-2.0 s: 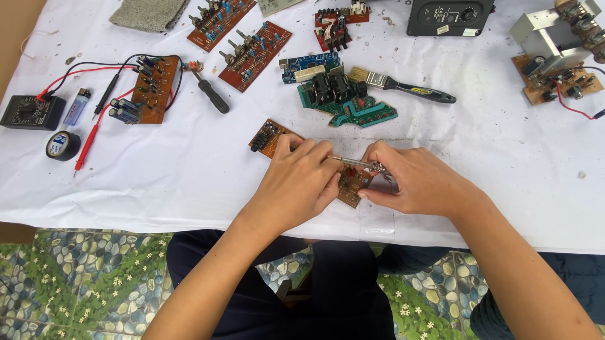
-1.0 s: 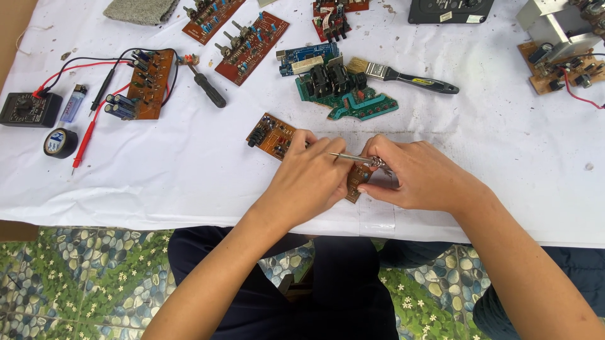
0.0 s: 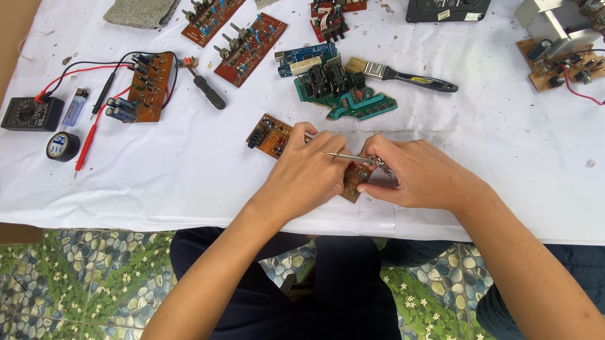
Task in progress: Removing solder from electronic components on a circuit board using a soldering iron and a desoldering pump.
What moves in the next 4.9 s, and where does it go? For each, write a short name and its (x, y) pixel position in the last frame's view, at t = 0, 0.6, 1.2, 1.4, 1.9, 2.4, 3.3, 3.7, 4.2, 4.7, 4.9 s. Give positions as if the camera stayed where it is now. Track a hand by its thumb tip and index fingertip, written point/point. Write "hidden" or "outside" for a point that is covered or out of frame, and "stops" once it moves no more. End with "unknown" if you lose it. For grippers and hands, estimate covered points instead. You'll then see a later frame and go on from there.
thin metal soldering tool: (368, 160) (367, 160) (367, 161) (367, 160) (367, 161) (368, 161) hidden hidden (370, 148) stops
left hand: (334, 172)/(341, 165) (337, 176)/(345, 171) (333, 174)/(341, 166) (334, 174)/(341, 167) (334, 175)/(343, 171) (337, 172)/(338, 170) (318, 157)/(318, 162) (343, 170)/(342, 179) (344, 166)/(340, 165) (342, 162)/(345, 160) (341, 161)/(343, 158)

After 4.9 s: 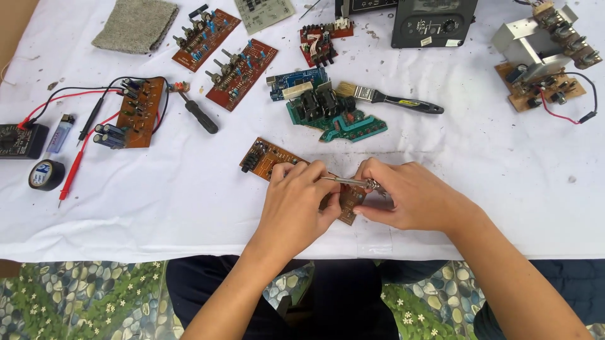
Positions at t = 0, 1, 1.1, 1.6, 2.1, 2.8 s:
left hand: (332, 198)/(334, 195) (326, 196)/(327, 199) (325, 194)/(326, 199) (324, 198)/(333, 193) (336, 192)/(322, 197) (337, 200)/(333, 199)

